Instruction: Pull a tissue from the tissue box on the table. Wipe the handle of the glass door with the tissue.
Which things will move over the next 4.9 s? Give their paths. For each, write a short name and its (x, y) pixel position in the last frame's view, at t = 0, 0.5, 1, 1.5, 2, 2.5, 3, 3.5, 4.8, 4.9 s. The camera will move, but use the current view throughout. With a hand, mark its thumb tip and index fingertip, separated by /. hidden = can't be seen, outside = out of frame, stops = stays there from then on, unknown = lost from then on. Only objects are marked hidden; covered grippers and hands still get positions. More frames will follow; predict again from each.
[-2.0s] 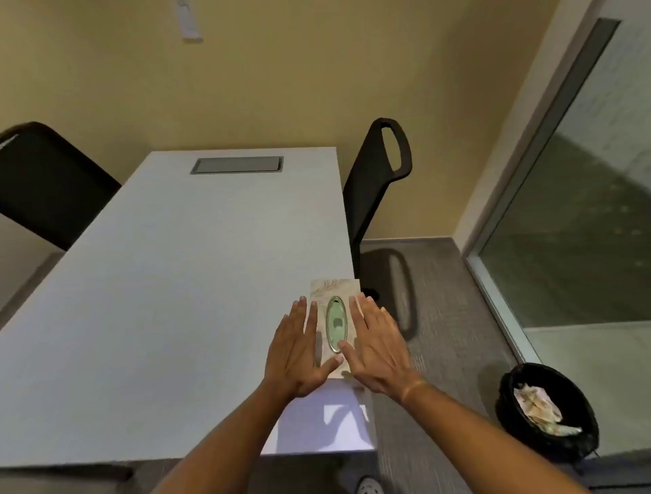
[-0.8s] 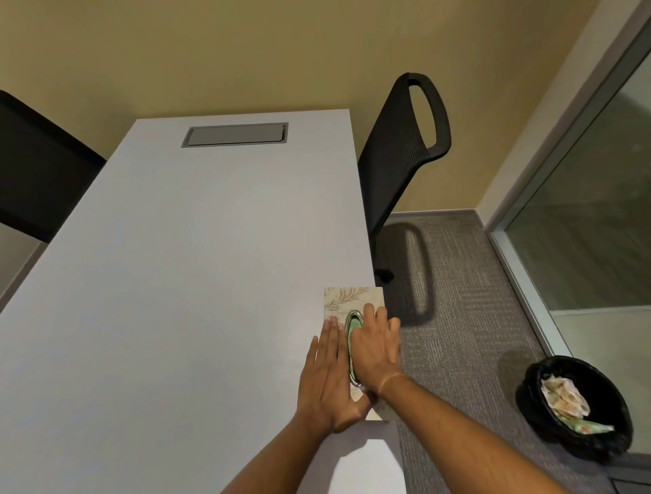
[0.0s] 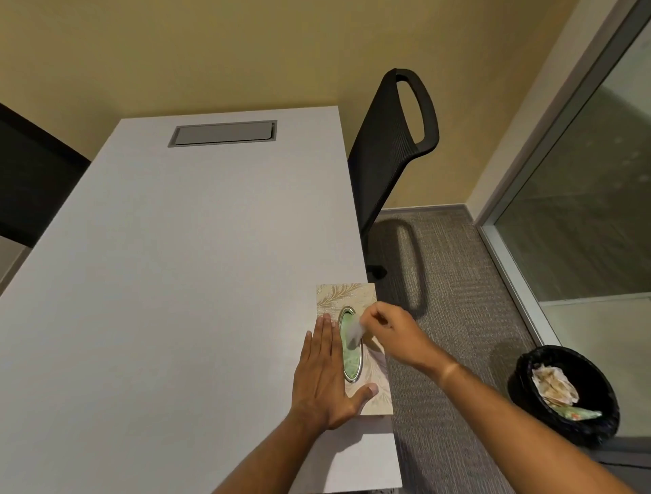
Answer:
white tissue: (355, 332) (374, 333) (375, 333) (384, 332) (424, 317) outside hidden hidden hidden outside
left hand: (376, 382)/(339, 323) (377, 380)/(338, 325) (376, 382)/(339, 326) (373, 378)/(343, 326) (398, 337)/(383, 275) (570, 360)/(566, 266) outside unknown
right hand: (363, 317)/(360, 330) (374, 296)/(372, 296) (367, 325)/(363, 310) (388, 309)/(382, 310) (426, 313)/(427, 310) outside unknown

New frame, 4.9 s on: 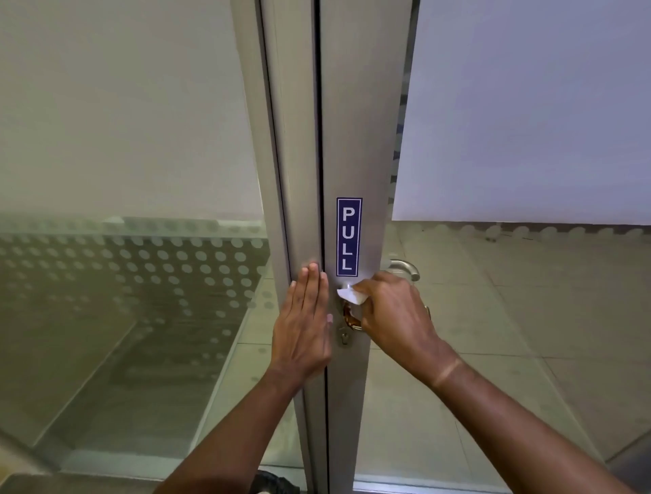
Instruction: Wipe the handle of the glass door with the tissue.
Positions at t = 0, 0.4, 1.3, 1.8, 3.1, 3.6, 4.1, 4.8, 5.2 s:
white tissue: (352, 295) (335, 300) (341, 304) (347, 317) (446, 327) (446, 324) (421, 318) (394, 331) (351, 330)
left hand: (328, 315)/(318, 269) (332, 314)/(316, 268) (320, 294)/(306, 264) stops
right hand: (361, 302)/(354, 298) (333, 306)/(338, 315) (344, 318)/(343, 312) (366, 338)/(358, 330) (444, 324)/(437, 321) (437, 316)/(434, 314) (432, 319)/(417, 307) (398, 343)/(402, 313) (343, 331)/(345, 312)

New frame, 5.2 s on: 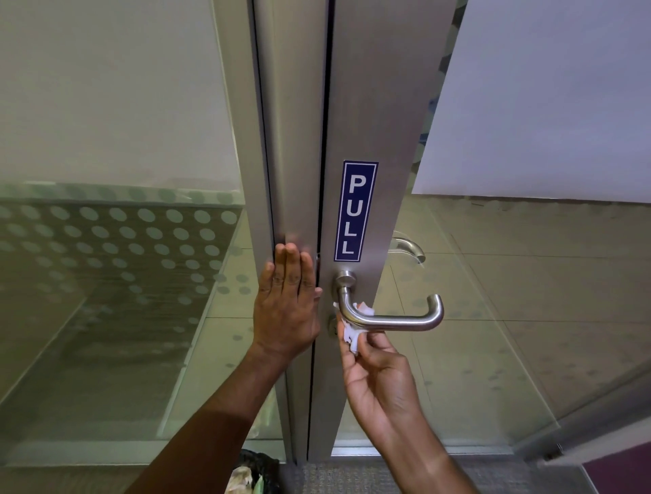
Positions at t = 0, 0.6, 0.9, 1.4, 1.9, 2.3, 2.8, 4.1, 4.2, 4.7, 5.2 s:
white tissue: (356, 330) (339, 349) (382, 311) (336, 290) (351, 289) (365, 288) (382, 287) (333, 288) (338, 301) (415, 302) (366, 300)
left hand: (315, 283)/(299, 248) (315, 283)/(299, 248) (314, 283)/(298, 248) (316, 284)/(298, 248) (316, 284)/(299, 248) (315, 284)/(299, 247) (315, 284)/(299, 248) (316, 285)/(300, 247) (315, 285)/(299, 248) (314, 286)/(300, 247) (299, 322)/(278, 274)
right hand: (347, 333)/(347, 307) (346, 359)/(343, 341) (381, 318)/(378, 299) (343, 312)/(338, 284) (345, 303)/(342, 275) (358, 295)/(353, 276) (380, 286)/(377, 282) (333, 315)/(334, 287) (339, 311)/(330, 292) (420, 303)/(414, 291) (367, 305)/(360, 285)

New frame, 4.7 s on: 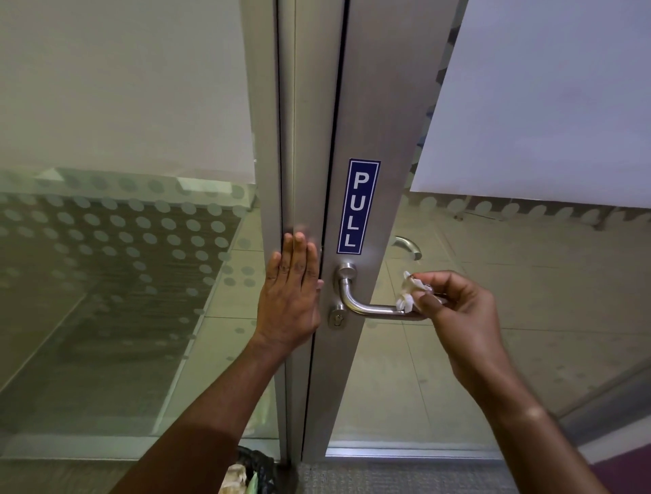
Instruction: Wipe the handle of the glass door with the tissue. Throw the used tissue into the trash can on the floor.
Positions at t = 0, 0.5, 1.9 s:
white tissue: (411, 291) (365, 288) (205, 472)
left hand: (317, 277)/(306, 237) (303, 309)/(285, 262) outside
right hand: (416, 293)/(410, 281) (366, 293)/(361, 273) (217, 471)/(211, 463)

